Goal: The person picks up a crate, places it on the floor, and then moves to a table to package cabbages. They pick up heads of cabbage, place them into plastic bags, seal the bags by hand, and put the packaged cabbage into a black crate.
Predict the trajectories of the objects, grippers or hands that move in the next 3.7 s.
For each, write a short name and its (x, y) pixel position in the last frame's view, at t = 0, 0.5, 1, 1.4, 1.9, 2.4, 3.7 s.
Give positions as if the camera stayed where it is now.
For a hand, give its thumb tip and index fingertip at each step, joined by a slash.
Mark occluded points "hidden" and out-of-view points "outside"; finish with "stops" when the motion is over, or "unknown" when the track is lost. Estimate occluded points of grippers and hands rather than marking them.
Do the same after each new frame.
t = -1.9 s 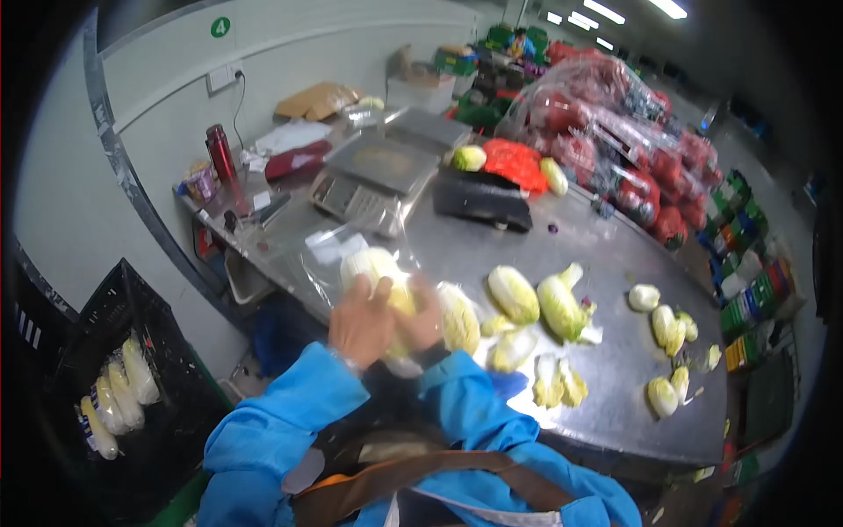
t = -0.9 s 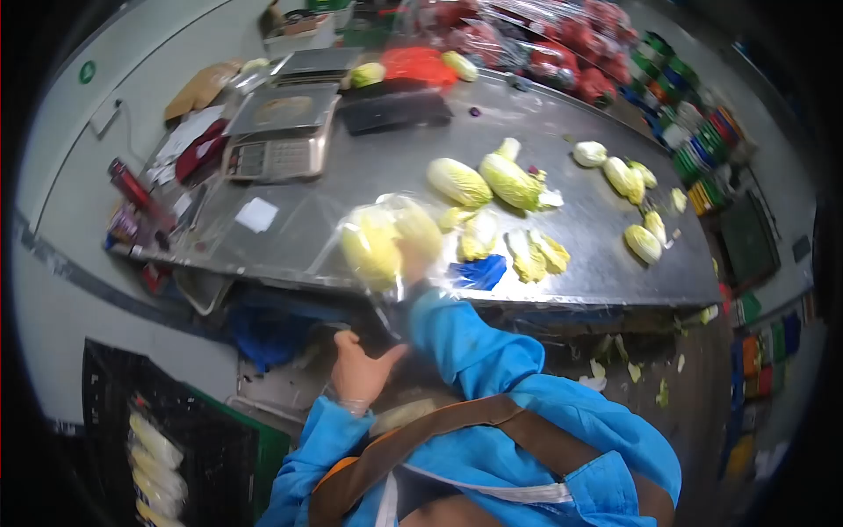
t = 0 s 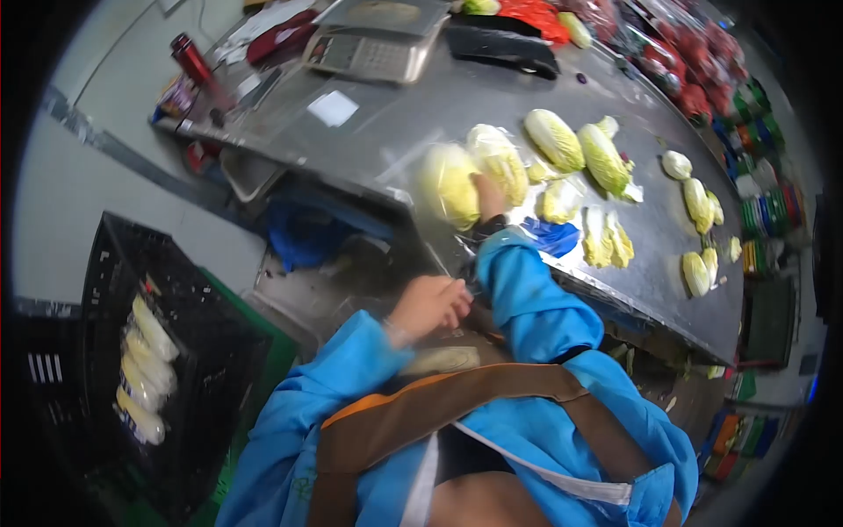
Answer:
pale yellow napa cabbage: (450, 184) (456, 195) (456, 195) (456, 195) (456, 195) (456, 195) (229, 155)
clear plastic bag with blue label: (445, 200) (448, 217) (451, 208) (451, 217) (445, 216) (457, 218) (278, 175)
left hand: (462, 283)/(468, 301) (434, 311)/(433, 317) (458, 266)/(471, 243) (439, 269)/(451, 252) (431, 304)/(430, 301) (440, 269)/(452, 259) (199, 152)/(214, 129)
right hand: (468, 177)/(472, 169) (435, 303)/(432, 282) (438, 300)/(455, 295) (509, 287)/(518, 287) (433, 304)/(440, 285) (574, 381)/(588, 376) (353, 125)/(326, 150)

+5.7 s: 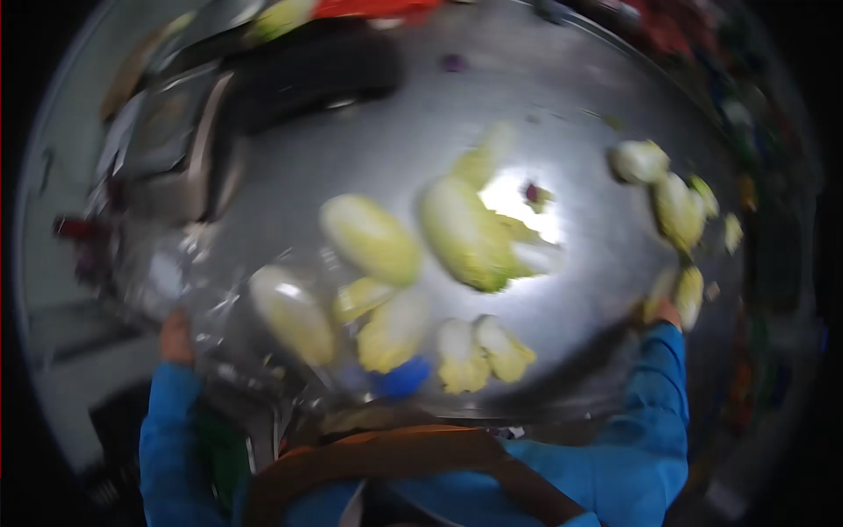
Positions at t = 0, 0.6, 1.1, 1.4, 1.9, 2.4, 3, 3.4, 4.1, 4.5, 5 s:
pale yellow napa cabbage: (661, 298) (281, 364) (207, 419) (199, 443) (204, 434) (200, 388) (229, 358) (204, 334) (198, 356) (236, 331) (197, 403)
clear plastic bag with blue label: (171, 277) (172, 329) (131, 413) (130, 406) (139, 423) (156, 393) (193, 363) (188, 358) (209, 348) (218, 365) (202, 420)
left hand: (180, 330)/(178, 307) (215, 352)/(208, 319) (183, 423)/(151, 389) (170, 419)/(138, 396) (200, 449)/(177, 441) (227, 437)/(213, 431) (236, 442)/(233, 441) (238, 441)/(237, 436) (276, 400)/(268, 388) (257, 448)/(261, 444) (249, 471)/(254, 470)
right hand: (655, 309)/(663, 298) (357, 393)/(320, 346) (240, 432)/(228, 391) (237, 459)/(221, 421) (223, 453)/(224, 411) (226, 410)/(221, 388) (241, 375)/(251, 351) (217, 361)/(225, 330) (218, 379)/(225, 349) (239, 348)/(248, 319) (238, 470)/(233, 465)

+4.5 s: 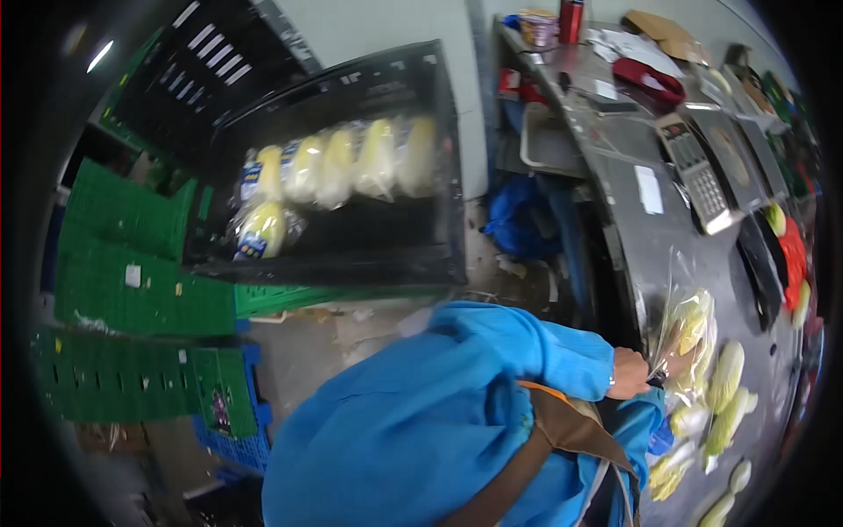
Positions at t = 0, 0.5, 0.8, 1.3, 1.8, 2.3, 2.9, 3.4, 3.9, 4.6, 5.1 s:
pale yellow napa cabbage: (693, 323) (681, 322) (681, 322) (684, 324) (685, 320) (432, 85) hidden hidden hidden hidden hidden
clear plastic bag with blue label: (685, 323) (667, 331) (678, 336) (679, 325) (681, 320) (426, 81) hidden hidden hidden hidden hidden
pale yellow napa cabbage: (740, 474) (740, 474) (740, 474) (740, 474) (740, 474) (740, 474) (740, 474) (740, 474) (742, 472) (737, 465) (677, 407)
clear plastic bag with blue label: hidden hidden hidden hidden hidden hidden hidden (664, 216) (642, 205) (662, 220) (670, 269)
left hand: (640, 390)/(625, 386) (606, 392)/(595, 392) (637, 352)/(655, 350) (662, 319)/(650, 327) (697, 302)/(695, 296) (394, 93)/(395, 61) (308, 120)/(308, 110) (644, 271)/(648, 260) (615, 253)/(619, 233) (626, 265)/(631, 252) (657, 314)/(682, 286)
right hand: (675, 326)/(697, 328) (613, 383)/(623, 377) (676, 455)/(679, 450) (694, 354)/(696, 350) (678, 333)/(672, 321) (633, 251)/(611, 199) (585, 287)/(581, 271) (738, 448)/(742, 435) (739, 487)/(754, 471) (743, 480)/(738, 465) (702, 427)/(689, 392)

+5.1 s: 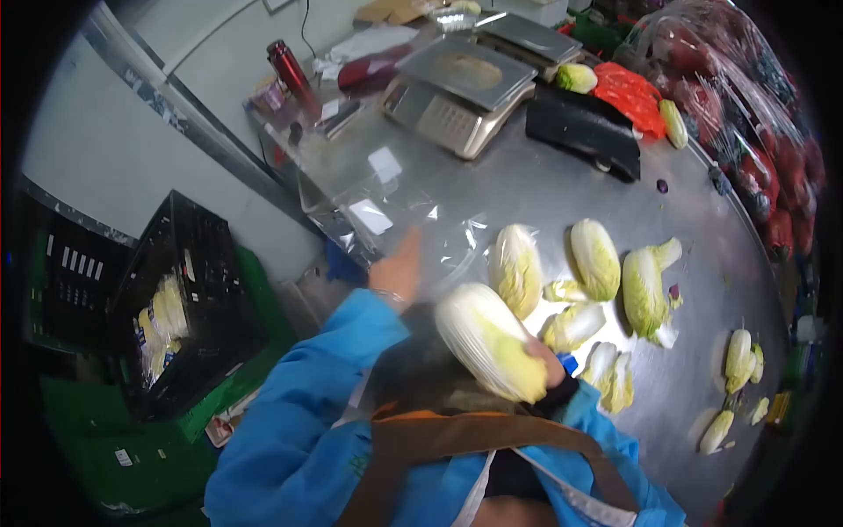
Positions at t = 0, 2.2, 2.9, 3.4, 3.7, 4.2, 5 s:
pale yellow napa cabbage: (491, 341) (414, 286) (442, 274) (218, 238) (134, 310) (173, 355) hidden
clear plastic bag with blue label: (389, 231) (443, 304) (445, 278) (229, 248) (136, 317) (177, 358) hidden
clear plastic bag with blue label: hidden hidden hidden hidden hidden (352, 170) (387, 173)
left hand: (405, 275)/(417, 234) (381, 324)/(393, 324) (428, 286)/(438, 254) (218, 244)/(229, 209) (111, 307)/(123, 298) (159, 312)/(159, 297) (386, 231)/(388, 224)
right hand: (525, 349)/(495, 320) (524, 456)/(524, 435) (462, 277)/(472, 241) (291, 248)/(279, 232) (191, 350)/(188, 346) (323, 318)/(329, 317) (717, 399)/(729, 399)

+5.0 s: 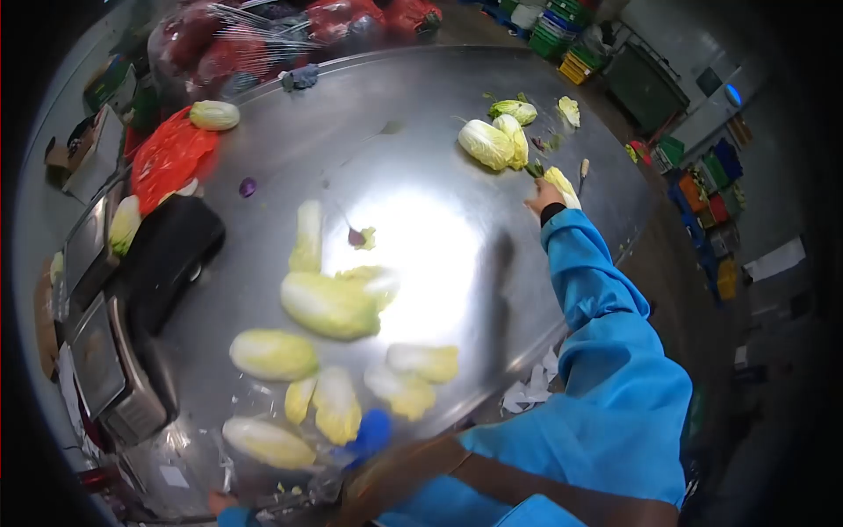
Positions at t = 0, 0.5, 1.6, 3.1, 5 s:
pale yellow napa cabbage: (485, 144) (474, 148) (285, 526) (250, 506) (255, 475)
clear plastic bag with blue label: (178, 474) (190, 507) outside outside (251, 500)
left hand: (227, 495)/(222, 492) (222, 525)/(210, 517) outside outside (247, 506)/(225, 497)
right hand: (520, 203)/(530, 182) (475, 150)/(491, 129) outside/(279, 526) outside/(262, 504) (255, 463)/(257, 462)

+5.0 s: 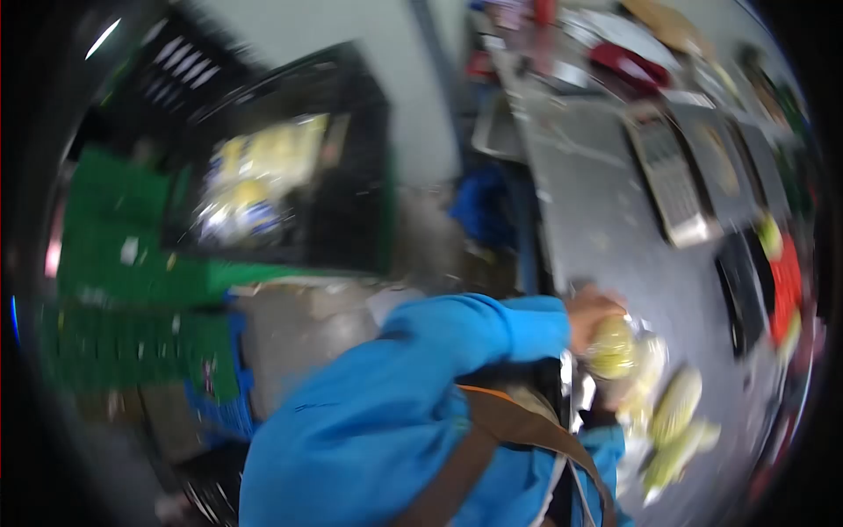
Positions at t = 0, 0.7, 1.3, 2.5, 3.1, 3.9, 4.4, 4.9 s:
pale yellow napa cabbage: (610, 345) (277, 188) hidden hidden hidden hidden hidden hidden
clear plastic bag with blue label: (607, 345) (270, 198) hidden hidden hidden hidden hidden hidden
pale yellow napa cabbage: outside outside outside outside outside (594, 482) (654, 459) (736, 228)
left hand: (605, 337)/(623, 315) (271, 188)/(275, 179) (581, 161)/(603, 146) (554, 276)/(546, 257) outside (650, 482)/(631, 488) (635, 403)/(664, 393) (573, 140)/(573, 133)
right hand: (623, 355)/(612, 344) (409, 244)/(396, 234) (515, 368)/(518, 347) outside outside outside (620, 479)/(639, 460) (735, 236)/(755, 232)

